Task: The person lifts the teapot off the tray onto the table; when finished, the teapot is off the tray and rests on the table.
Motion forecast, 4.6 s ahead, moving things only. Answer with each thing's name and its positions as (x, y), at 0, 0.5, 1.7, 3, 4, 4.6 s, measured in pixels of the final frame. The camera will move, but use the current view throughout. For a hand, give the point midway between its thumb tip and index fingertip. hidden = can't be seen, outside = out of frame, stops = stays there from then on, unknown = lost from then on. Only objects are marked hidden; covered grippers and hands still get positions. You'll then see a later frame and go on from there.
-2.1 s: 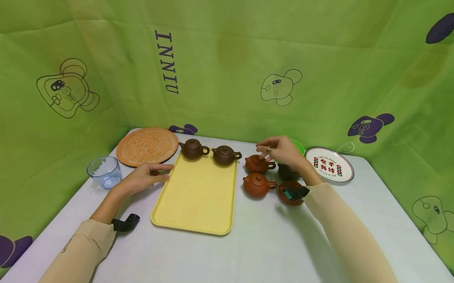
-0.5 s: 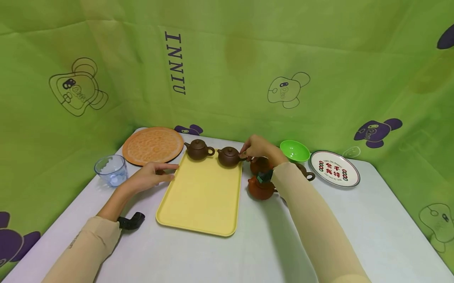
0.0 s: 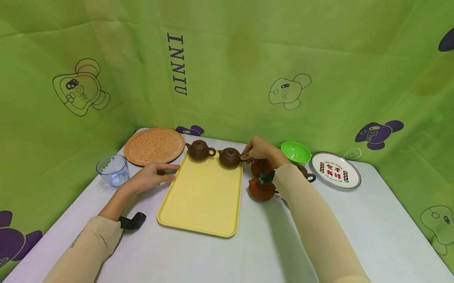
dark brown round clay teapot: (230, 157) (230, 155) (244, 161) (266, 209) (262, 213) (262, 213)
right hand: (241, 158) (241, 156) (260, 161) (282, 213) (278, 217) (277, 217)

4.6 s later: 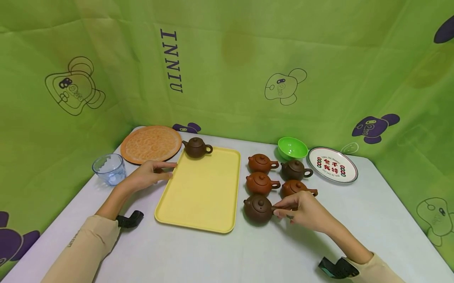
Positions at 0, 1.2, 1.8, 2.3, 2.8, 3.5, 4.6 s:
dark brown clay teapot with raised lid: (196, 147) (196, 147) (196, 147) (196, 147) (196, 147) (196, 147) (220, 145)
right hand: (274, 213) (255, 170) (221, 147) (213, 146) (207, 148) (206, 147) (233, 145)

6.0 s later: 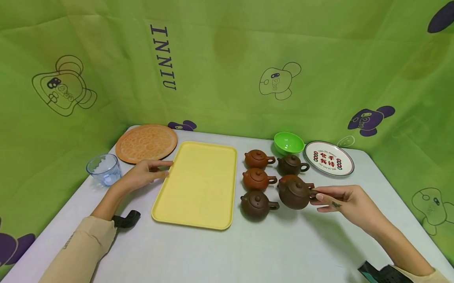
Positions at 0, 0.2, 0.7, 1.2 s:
dark brown clay teapot with raised lid: (295, 194) (299, 200) (298, 209) (298, 211)
right hand: (316, 194) (321, 200) (320, 211) (319, 212)

